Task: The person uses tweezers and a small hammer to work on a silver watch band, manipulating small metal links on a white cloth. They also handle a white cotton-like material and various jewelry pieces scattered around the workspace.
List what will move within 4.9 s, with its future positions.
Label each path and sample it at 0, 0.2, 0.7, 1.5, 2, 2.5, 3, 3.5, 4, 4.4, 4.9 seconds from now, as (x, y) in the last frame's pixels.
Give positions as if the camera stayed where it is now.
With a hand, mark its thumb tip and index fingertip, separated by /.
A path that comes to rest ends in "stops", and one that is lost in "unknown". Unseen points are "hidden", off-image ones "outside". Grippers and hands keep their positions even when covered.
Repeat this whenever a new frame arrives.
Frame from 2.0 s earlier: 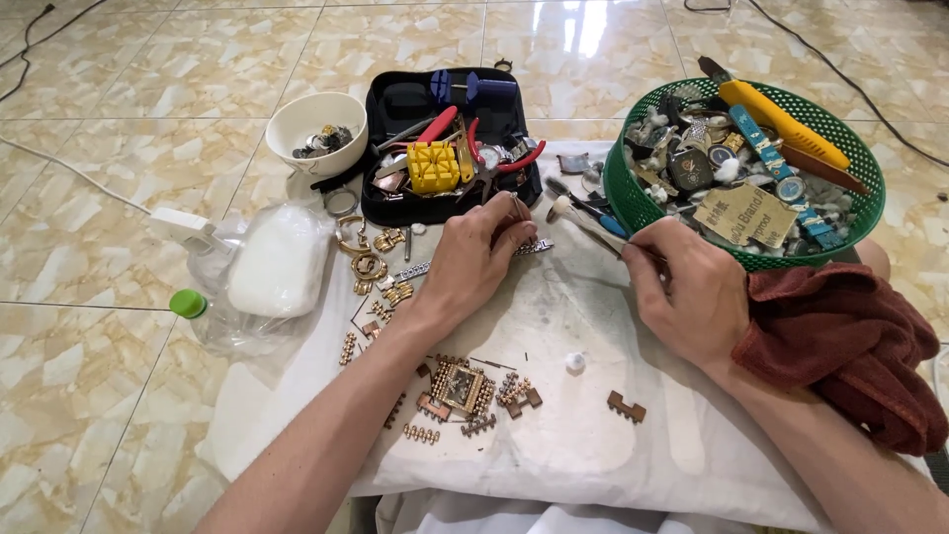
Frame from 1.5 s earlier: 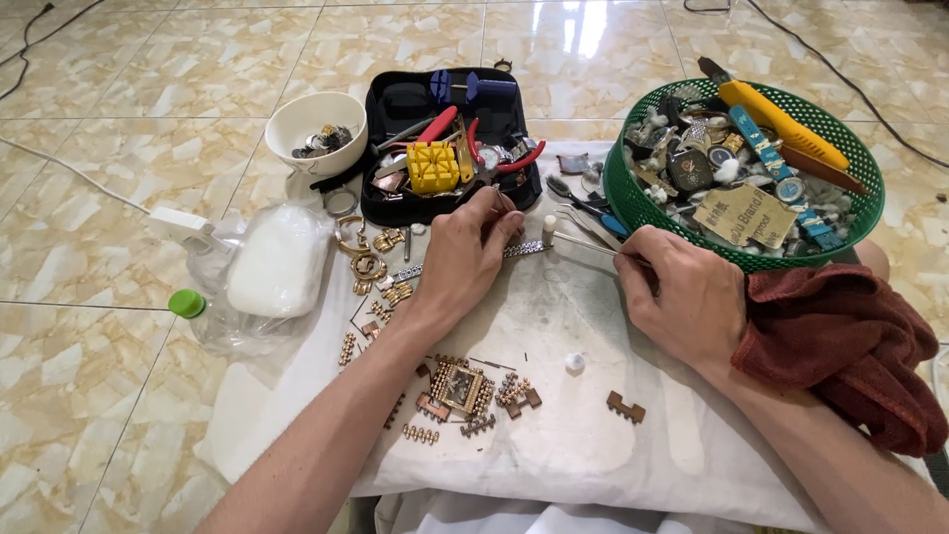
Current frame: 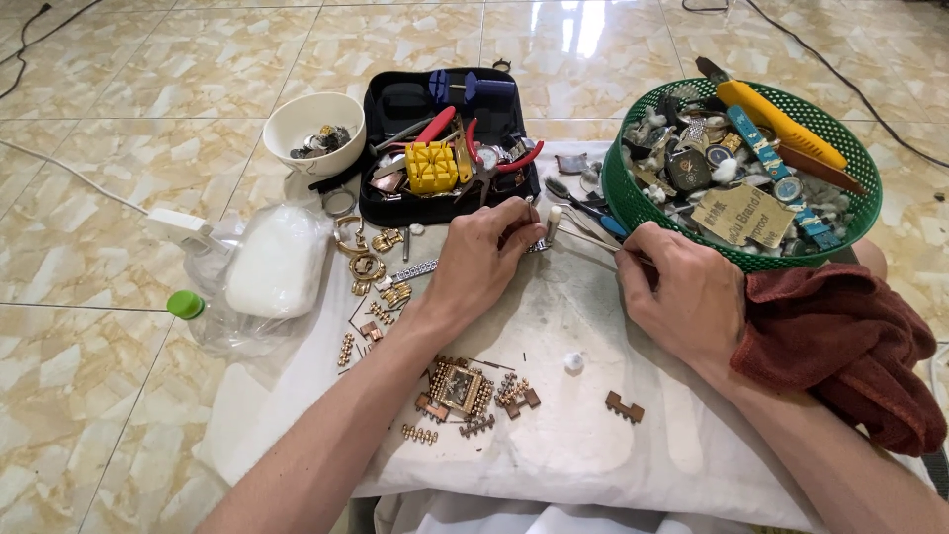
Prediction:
small watchmaker's hammer: (587, 239) (587, 239) (587, 239) (587, 238) (587, 238) (589, 235) (602, 233) (625, 232) (637, 219) (623, 229) (604, 220)
silver watch band: (469, 260) (468, 259) (468, 260) (467, 260) (468, 259) (469, 259) (444, 263) stops
right hand: (627, 253)/(630, 256) (628, 252)/(630, 257) (628, 252)/(630, 257) (626, 254)/(628, 259) (627, 253)/(629, 255) (629, 249)/(620, 246) (634, 247)/(629, 243) (646, 246)/(639, 248) (669, 250)/(666, 236) (652, 248)/(653, 251) (644, 240)/(645, 237)

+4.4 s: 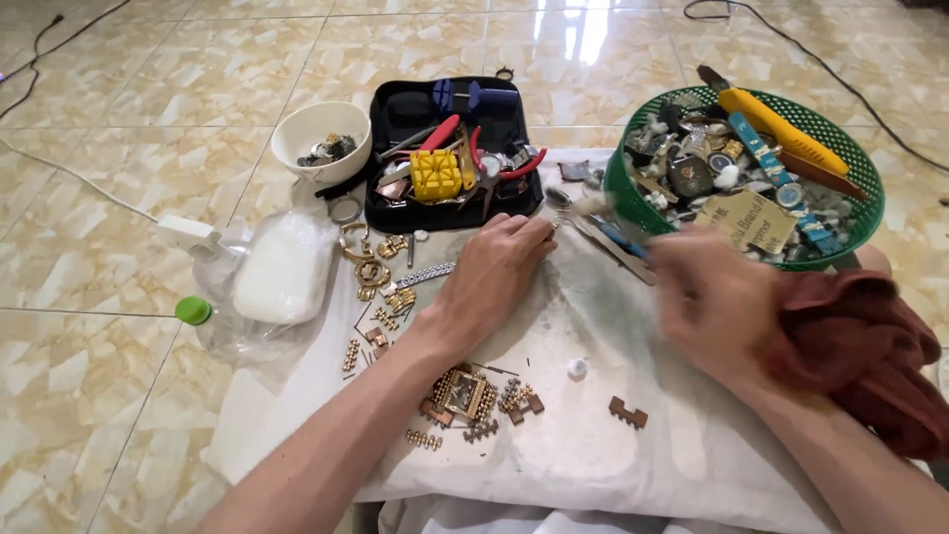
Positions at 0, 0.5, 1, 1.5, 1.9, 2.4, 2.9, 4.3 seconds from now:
small watchmaker's hammer: (626, 231) (606, 222) (608, 218) (590, 238) (587, 242) stops
silver watch band: (449, 268) (446, 265) (473, 261) (471, 261) (473, 260) (505, 253) (505, 258) (474, 261)
left hand: (555, 237)/(547, 242) (551, 237)/(538, 238) (527, 212)/(519, 220) (524, 214)/(515, 217) (511, 206)/(507, 215) (515, 213)/(502, 219) (510, 216)/(503, 228) (534, 229)/(527, 234)
right hand: (654, 250)/(655, 254) (646, 242)/(648, 240) (646, 240)/(649, 239) (630, 258)/(627, 257) stops

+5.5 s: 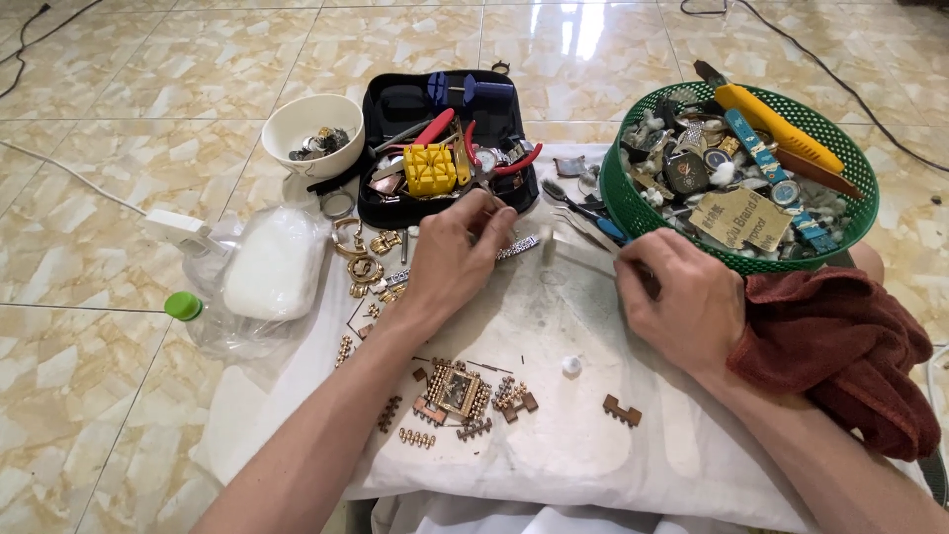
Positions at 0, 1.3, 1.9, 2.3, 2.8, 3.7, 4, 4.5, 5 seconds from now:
small watchmaker's hammer: (580, 255) (575, 267) (595, 233) stops
metal tweezers: (590, 234) hidden (567, 270) (549, 254) stops
left hand: (511, 214)/(508, 223) (517, 260)/(507, 254) (505, 269)/(497, 256) (498, 255)/(500, 250) (503, 249)/(501, 248) stops
right hand: (624, 262)/(622, 263) (592, 285)/(604, 292) (587, 291)/(577, 258) (558, 260)/(552, 256) (552, 268)/(544, 258) stops

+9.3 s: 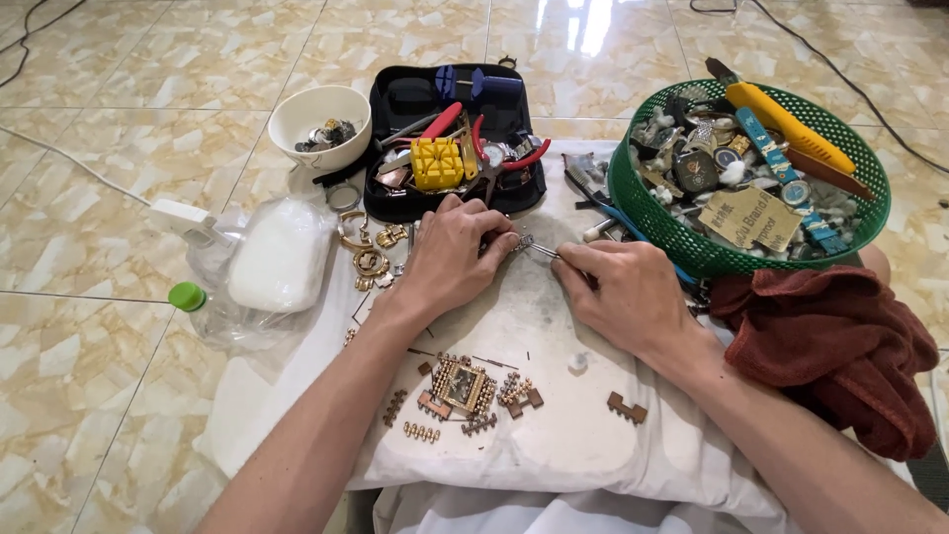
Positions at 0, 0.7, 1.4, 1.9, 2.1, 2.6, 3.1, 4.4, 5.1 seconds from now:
silver watch band: (522, 243) (510, 234) (513, 236) (492, 222) (490, 222) (485, 230) (479, 238) (476, 231) (481, 226)
metal tweezers: (549, 252) (554, 263) (570, 258) (576, 264) (580, 268) (580, 268) (486, 307) (500, 316) (500, 316)
blue and black toothbrush: (629, 225) (629, 225) (629, 225) (629, 225) (624, 223) (617, 219) (622, 217) (582, 225) (598, 233)
left hand: (510, 237)/(512, 240) (506, 226)/(503, 235) (509, 228)/(504, 235) (489, 212)/(484, 218) (480, 210)/(476, 217) (538, 252)/(541, 223) (504, 236)/(514, 240) (476, 244)/(487, 231) (476, 239)/(486, 231)
right hand: (561, 259)/(551, 255) (569, 268)/(564, 264) (574, 266)/(570, 253) (607, 255)/(599, 239) (629, 247)/(607, 238) (621, 239)/(603, 230) (630, 242)/(599, 226) (618, 244)/(591, 236) (626, 264)/(608, 255)

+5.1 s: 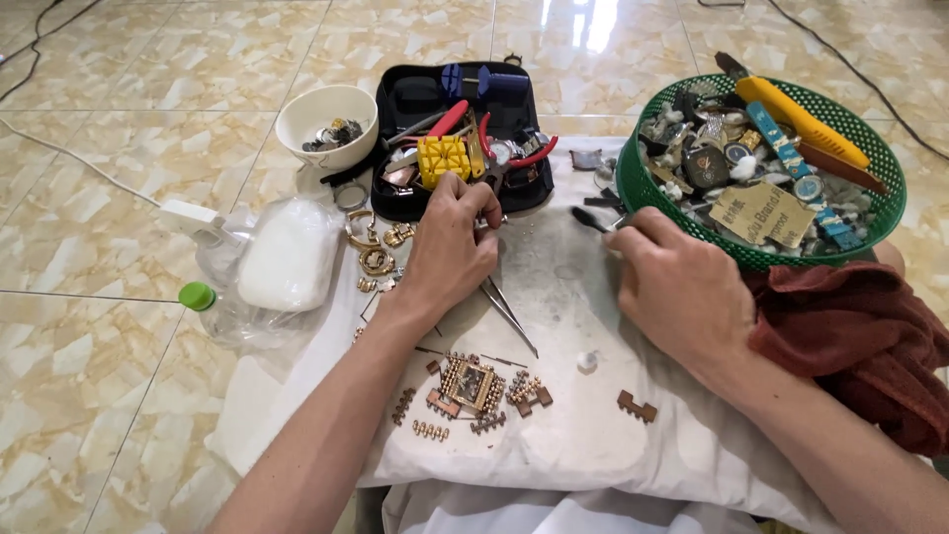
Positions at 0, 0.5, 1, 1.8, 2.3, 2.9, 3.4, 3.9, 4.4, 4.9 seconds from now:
silver watch band: (486, 223) (489, 222) (485, 224) (488, 224) (498, 226) (515, 238) (513, 243) stops
metal tweezers: (506, 311) (506, 311) (506, 311) (506, 311) (506, 311) (506, 311) (506, 311) (506, 311) (508, 304) (562, 271)
blue and black toothbrush: (605, 230) (541, 255) (597, 221) (571, 270) (595, 222) (609, 225) (643, 278) stops
left hand: (481, 235)/(491, 228) (479, 234)/(495, 225) (481, 236)/(496, 231) (480, 238)/(498, 230) (503, 236)/(516, 210) (528, 251)/(541, 212) (527, 251)/(526, 235) (507, 256)/(508, 240) (504, 243)/(508, 241) (508, 230)/(512, 230)
right hand: (632, 261)/(615, 252) (572, 278)/(550, 267) (615, 243)/(601, 238) (607, 291)/(594, 291) (617, 247)/(602, 240) (603, 248)/(604, 239) (558, 294)/(562, 288) (533, 321)/(519, 304) (545, 324)/(540, 311) (581, 287)/(570, 271)

